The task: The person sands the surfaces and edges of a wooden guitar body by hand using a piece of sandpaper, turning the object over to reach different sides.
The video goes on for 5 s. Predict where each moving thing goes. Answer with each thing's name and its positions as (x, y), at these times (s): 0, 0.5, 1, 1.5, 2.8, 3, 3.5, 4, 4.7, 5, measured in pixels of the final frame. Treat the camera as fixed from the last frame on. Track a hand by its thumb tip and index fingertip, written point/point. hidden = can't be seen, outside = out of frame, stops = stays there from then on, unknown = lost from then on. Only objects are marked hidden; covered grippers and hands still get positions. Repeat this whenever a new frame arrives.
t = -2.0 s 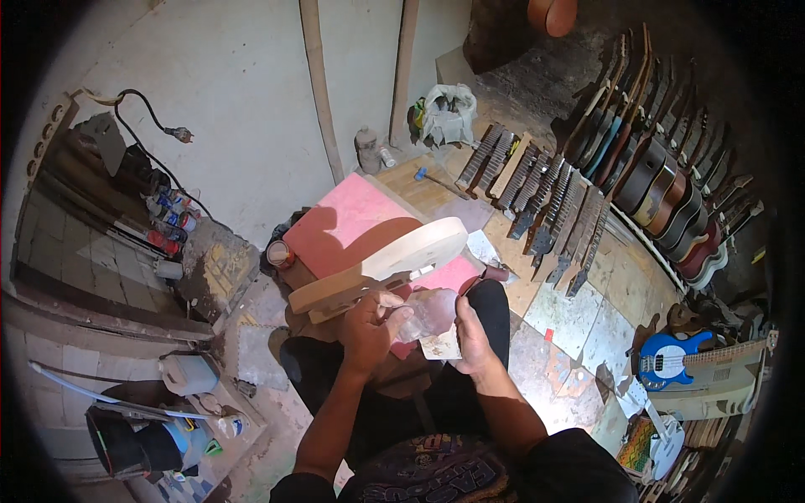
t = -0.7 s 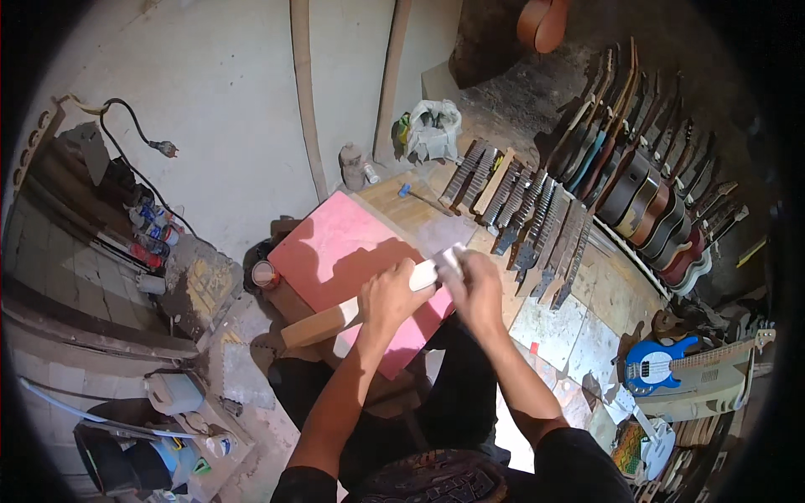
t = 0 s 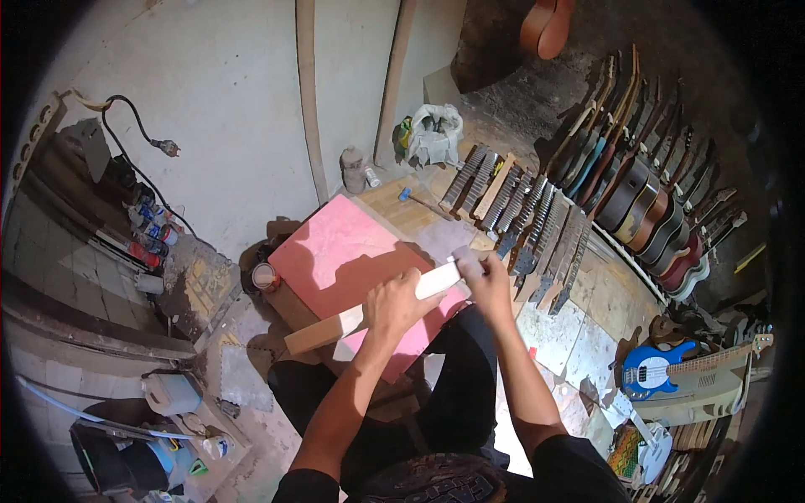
folded piece of sandpaper: (467, 260) (450, 270) (443, 265) (463, 252) (430, 277) (460, 255) (458, 259) (431, 282) (457, 255) (458, 258)
left hand: (439, 296)/(411, 288) (435, 293)/(406, 284) (430, 291)/(401, 281) (436, 287)/(418, 277) (426, 290)/(397, 281) (432, 288)/(406, 280) (433, 293)/(404, 284) (424, 295)/(397, 287) (431, 292)/(405, 280) (433, 294)/(427, 268)
right hand: (461, 264)/(468, 260) (453, 276)/(463, 259) (443, 274)/(451, 257) (460, 263)/(468, 247) (432, 289)/(443, 264) (457, 266)/(464, 251) (455, 265)/(462, 254) (434, 285)/(447, 260) (456, 261)/(462, 254) (450, 259)/(454, 262)

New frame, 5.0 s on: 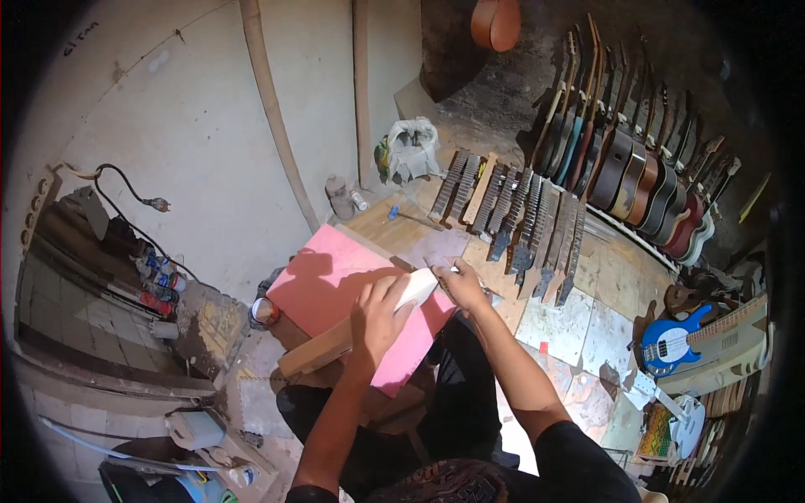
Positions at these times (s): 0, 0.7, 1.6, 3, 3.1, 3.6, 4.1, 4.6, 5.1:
unfinished wooden guitar body: (360, 323) (366, 340) (364, 331) (355, 334) (361, 330) (361, 328) (364, 332) (362, 323) (355, 323)
folded piece of sandpaper: (441, 265) (439, 278) (432, 274) (407, 309) (443, 275) (439, 273) (435, 284) (429, 278) (426, 268)
left hand: (414, 305)/(403, 280) (428, 324)/(396, 314) (420, 313)/(390, 309) (411, 312)/(382, 309) (417, 309)/(388, 305) (394, 300)/(391, 297) (391, 318)/(395, 303) (382, 321)/(380, 300) (323, 344)/(321, 334)
right hand: (433, 268)/(439, 270) (438, 291)/(439, 278) (426, 285)/(426, 266) (414, 317)/(417, 289) (438, 285)/(447, 266) (435, 286)/(438, 267) (435, 296)/(440, 275) (431, 288)/(437, 266) (427, 279)/(432, 257)

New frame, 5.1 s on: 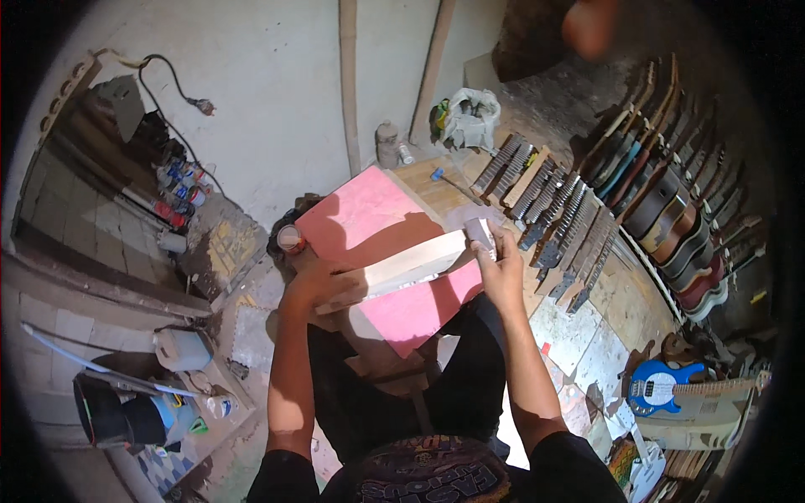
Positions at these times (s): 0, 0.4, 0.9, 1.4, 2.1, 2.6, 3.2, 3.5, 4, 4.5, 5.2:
unfinished wooden guitar body: (392, 272) (395, 270) (395, 270) (394, 267) (381, 271) (374, 283) (383, 289) (382, 294) (382, 299) stops
folded piece of sandpaper: (479, 235) (483, 233) (484, 234) (480, 230) (476, 229) (472, 237) (472, 233) (471, 235) (439, 269) (450, 266) (437, 282)
left hand: (353, 285)/(351, 275) (354, 281)/(339, 280) (358, 280)/(353, 274) (356, 279)/(354, 271) (342, 296)/(330, 274) (370, 299)/(351, 279) (406, 296)/(378, 280) (402, 302)/(372, 286) (401, 313)/(367, 303) (401, 322)/(372, 307) (408, 314)/(376, 305)
right hand: (477, 246)/(487, 226) (480, 242)/(490, 222) (481, 243)/(491, 222) (479, 239)/(491, 218) (475, 238)/(488, 217) (470, 247)/(479, 227) (462, 248)/(471, 230) (465, 248)/(473, 231) (439, 285)/(444, 258) (450, 279)/(459, 254) (440, 289)/(450, 264)

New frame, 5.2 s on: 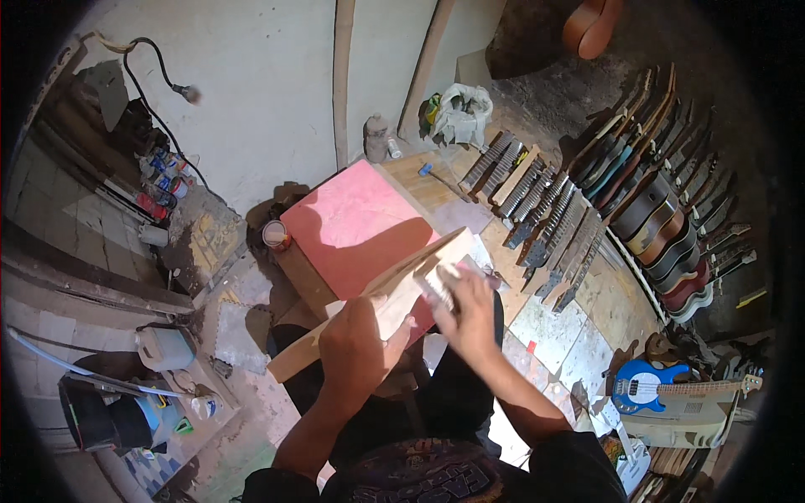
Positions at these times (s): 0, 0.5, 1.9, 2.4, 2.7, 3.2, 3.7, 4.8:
folded piece of sandpaper: (435, 285) (469, 252) (459, 259) (438, 274) (444, 267) (464, 240) (440, 301) (415, 341)
left hand: (407, 320)/(374, 311) (420, 322)/(392, 309) (412, 320)/(379, 312) (410, 319)/(377, 312) (408, 321)/(374, 315) (398, 326)/(366, 314) (395, 325)/(366, 303) (382, 344)/(367, 318)
right hand: (438, 293)/(450, 267) (466, 264)/(474, 242) (456, 272)/(464, 248) (444, 281)/(452, 256) (444, 279)/(455, 250) (462, 251)/(471, 231) (449, 319)/(443, 254) (425, 356)/(411, 290)

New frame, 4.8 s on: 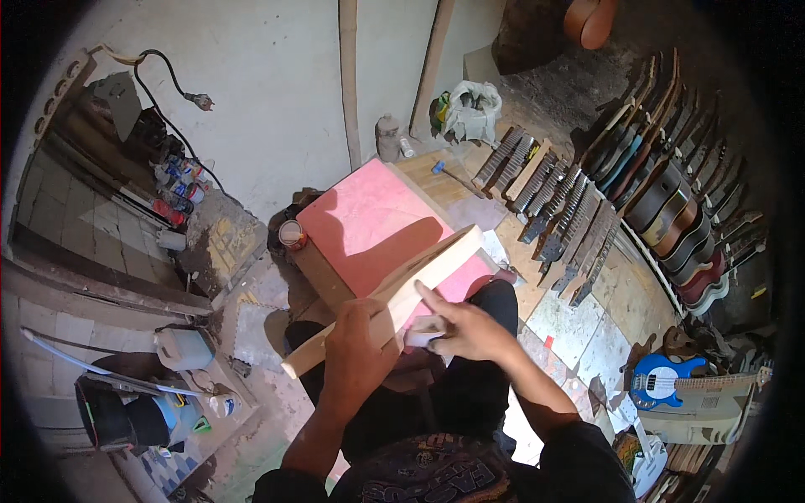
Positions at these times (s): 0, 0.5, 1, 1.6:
left hand: (394, 334)/(378, 309) (412, 329)/(383, 309) (421, 340)/(393, 310) (425, 339)/(390, 317)
right hand: (436, 347)/(421, 282) (420, 329)/(428, 293) (420, 339)/(425, 301) (424, 332)/(433, 298)

